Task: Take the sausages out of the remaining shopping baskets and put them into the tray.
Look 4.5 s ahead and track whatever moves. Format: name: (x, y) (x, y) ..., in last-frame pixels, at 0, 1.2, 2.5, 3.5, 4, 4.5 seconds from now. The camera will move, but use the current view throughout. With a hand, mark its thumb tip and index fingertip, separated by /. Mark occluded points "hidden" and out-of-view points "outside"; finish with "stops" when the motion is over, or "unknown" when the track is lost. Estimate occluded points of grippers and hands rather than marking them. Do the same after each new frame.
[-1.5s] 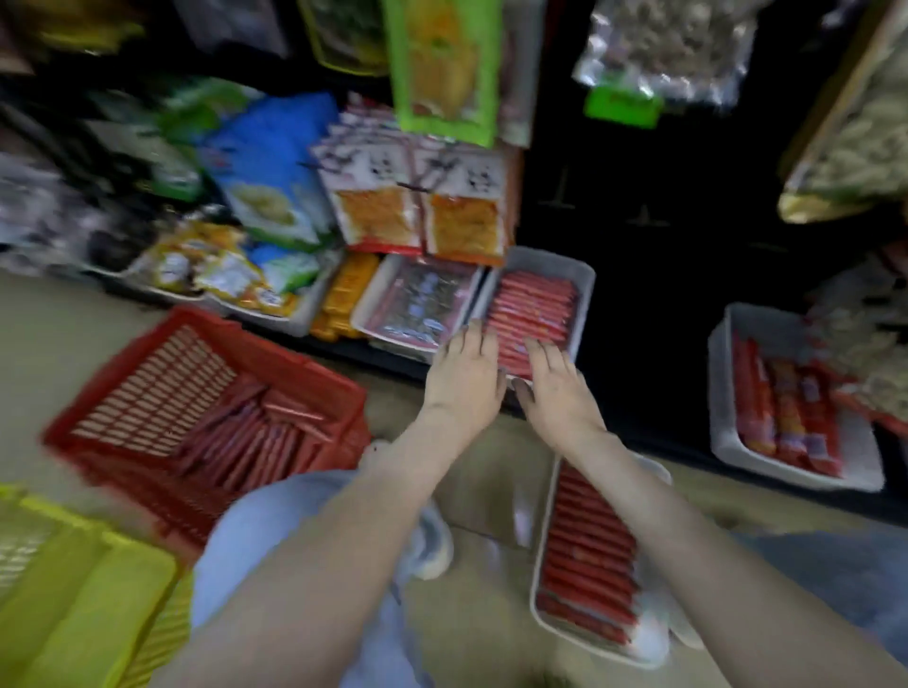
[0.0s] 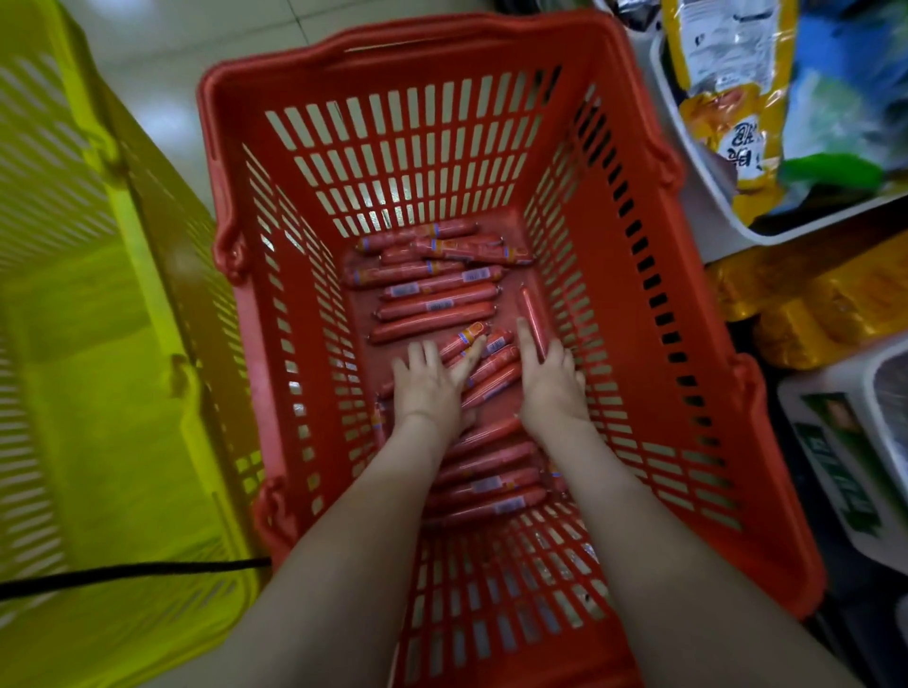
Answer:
pair of red sausages: (451, 355) (470, 371) hidden outside outside outside
pair of red sausages: (536, 329) (538, 379) hidden outside outside outside
right hand: (532, 394)/(531, 313) (538, 412)/(556, 392) unknown

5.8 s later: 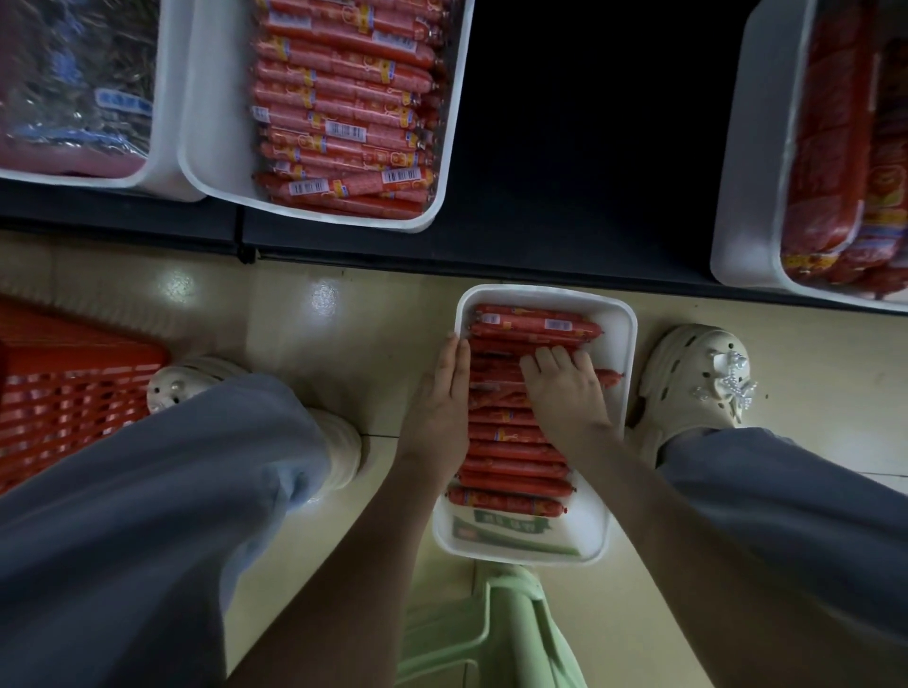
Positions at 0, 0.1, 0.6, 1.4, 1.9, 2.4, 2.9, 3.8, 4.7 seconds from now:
pair of red sausages: (499, 377) (503, 390) (511, 452) (505, 434) hidden hidden hidden hidden hidden
bunch of red sausages: hidden hidden hidden hidden hidden hidden (60, 433) outside hidden
left hand: (482, 395)/(462, 332) (474, 393)/(455, 331) (475, 409)/(450, 351) (473, 405)/(455, 347) (420, 349)/(402, 277) outside outside outside unknown
right hand: (536, 398)/(531, 380) (532, 415)/(526, 391) (514, 465)/(500, 386) (522, 387)/(511, 329) (470, 331)/(461, 256) outside (44, 435)/outside outside unknown

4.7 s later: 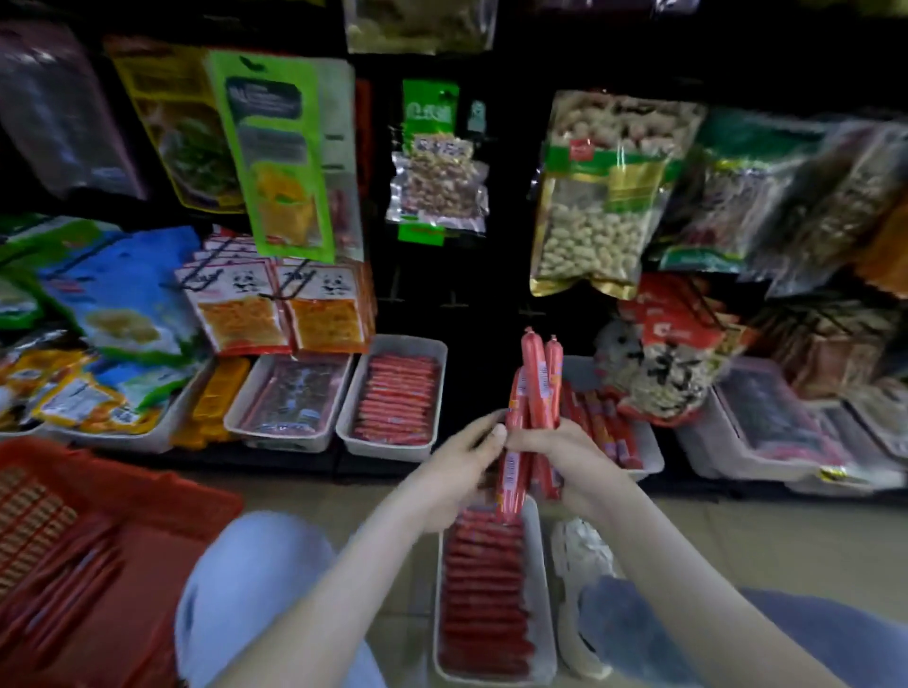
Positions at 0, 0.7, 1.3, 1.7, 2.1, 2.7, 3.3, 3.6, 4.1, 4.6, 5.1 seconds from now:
pair of red sausages: (512, 451) (471, 501) (409, 534) (414, 540) (413, 549) (457, 581) (468, 597) (475, 589) hidden hidden hidden
bunch of red sausages: (543, 411) (512, 487) (479, 564) (482, 558) (484, 556) (485, 550) (485, 550) (485, 550) hidden hidden hidden
left hand: (512, 430)/(514, 408) (491, 516)/(488, 486) (427, 534)/(424, 525) (426, 543)/(422, 531) (422, 554)/(420, 536) (454, 597)/(459, 594) (446, 622)/(447, 598) (446, 599)/(445, 559) (437, 517)/(427, 490) (229, 467)/(218, 442) outside
right hand: (498, 444)/(497, 432) (489, 501)/(483, 493) (497, 564)/(492, 557) (487, 586)/(470, 556) (493, 594)/(483, 591) (475, 608)/(470, 570) (489, 634)/(481, 596) (487, 607)/(493, 567) (459, 509)/(461, 481) (278, 460)/(277, 426) (149, 540)/(138, 506)

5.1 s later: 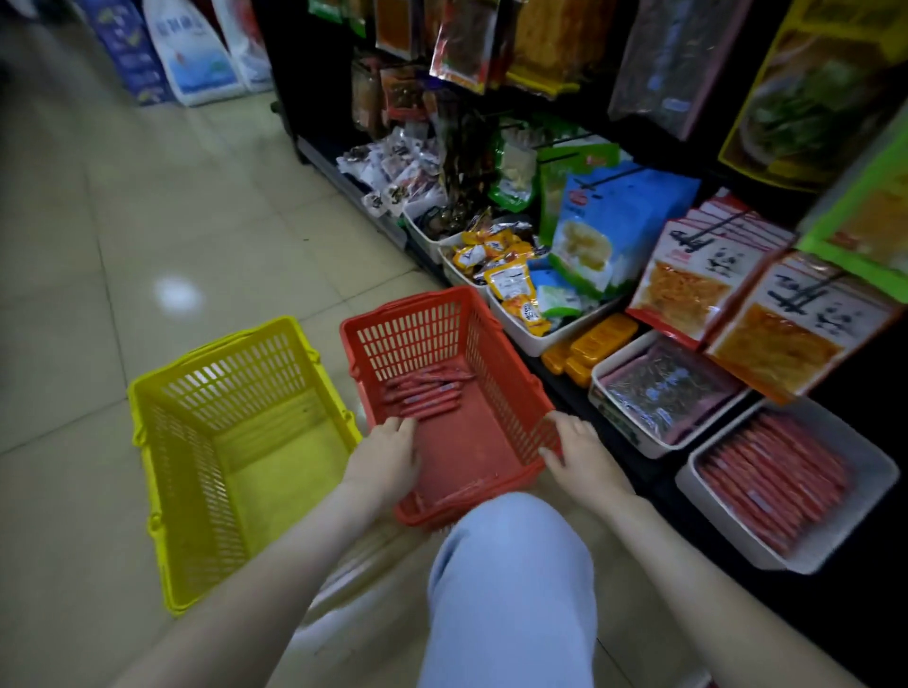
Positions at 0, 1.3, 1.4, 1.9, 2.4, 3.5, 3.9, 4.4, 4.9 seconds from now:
bunch of three red sausages: (428, 401) (428, 401) (428, 401) (434, 403) (442, 421) (680, 319) outside (768, 630) (729, 645)
bunch of three red sausages: hidden (456, 455) (455, 452) (457, 429) (465, 443) (795, 400) outside outside outside
left hand: (417, 446)/(413, 424) (467, 463)/(437, 429) (461, 450)/(432, 418) (431, 418)/(421, 389) (432, 430)/(425, 408) (628, 340)/(636, 300) outside (727, 613)/(739, 597) (698, 613)/(708, 607)
right hand: (539, 441)/(543, 408) (477, 477)/(459, 455) (467, 467)/(459, 456) (458, 447)/(434, 418) (465, 452)/(463, 454) (771, 408)/(758, 379) outside outside outside

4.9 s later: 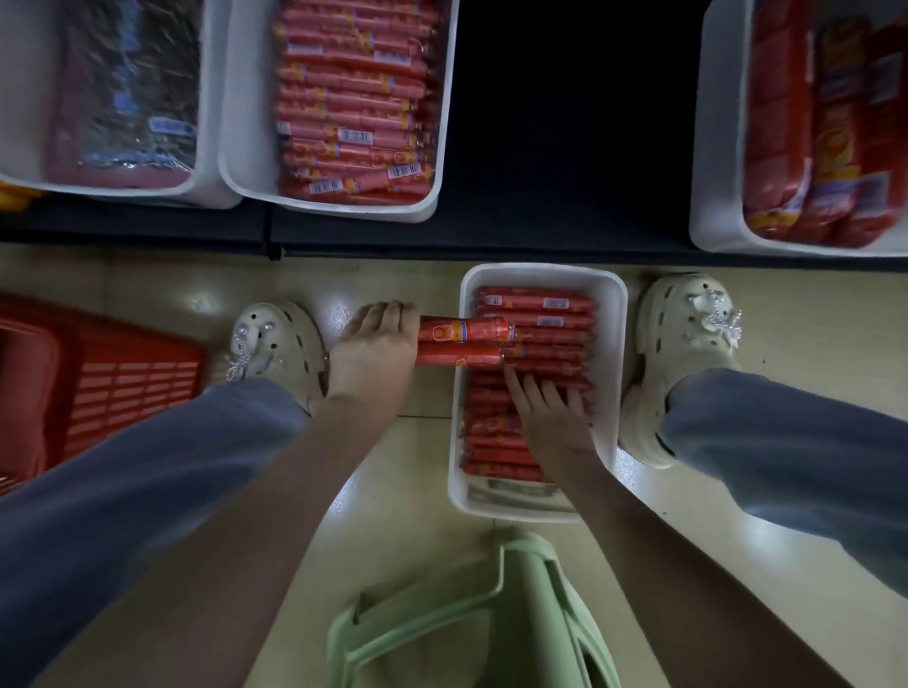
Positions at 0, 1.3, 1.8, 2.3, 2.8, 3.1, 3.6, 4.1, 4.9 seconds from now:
bunch of three red sausages: (443, 340) (483, 360) (486, 338) (494, 358) (529, 375) (529, 375) hidden hidden hidden
bunch of three red sausages: (516, 418) (525, 423) (525, 420) (527, 434) (534, 434) (531, 434) (526, 423) hidden hidden
left hand: (389, 352)/(400, 328) (442, 373)/(449, 359) (447, 357)/(451, 338) (456, 369)/(455, 353) (520, 463)/(526, 407) (500, 491)/(517, 442) (513, 377)/(508, 323) outside outside
right hand: (527, 430)/(521, 377) (541, 476)/(505, 422) (547, 442)/(561, 384) (561, 406)/(565, 373) (550, 462)/(547, 410) (538, 472)/(548, 419) (550, 397)/(557, 348) (73, 301)/(17, 151) (19, 438)/outside

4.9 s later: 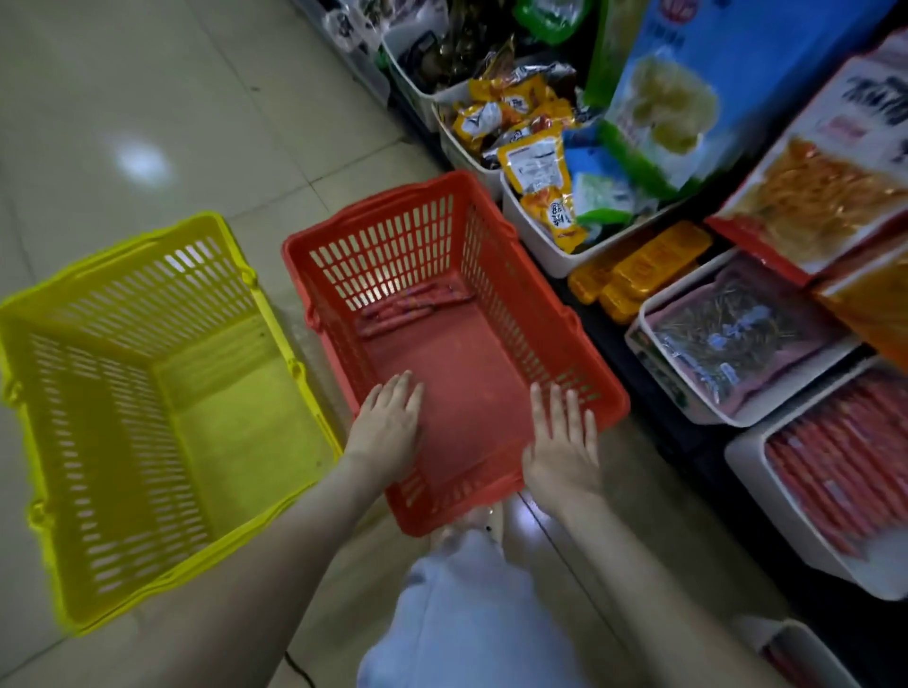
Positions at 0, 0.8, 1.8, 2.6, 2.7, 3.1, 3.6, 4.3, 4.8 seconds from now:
bunch of red sausages: (411, 304) (423, 328) (465, 369) (450, 334) (448, 331) (451, 335) (422, 329) (463, 265) outside
single red sausage: hidden hidden (450, 340) (450, 340) (450, 340) (450, 340) (469, 380) (495, 230) hidden
left hand: (425, 419)/(420, 370) (426, 359)/(431, 311) (460, 378)/(456, 378) (465, 328)/(466, 329) (463, 325)/(462, 328) (464, 338)/(461, 328) (432, 324)/(427, 322) (478, 258)/(473, 255) outside
right hand: (532, 436)/(541, 381) (453, 336)/(441, 299) (471, 370)/(498, 357) (461, 328)/(456, 316) (458, 326)/(454, 315) (460, 331)/(456, 321) (463, 403)/(492, 363) (505, 288)/(507, 266) outside

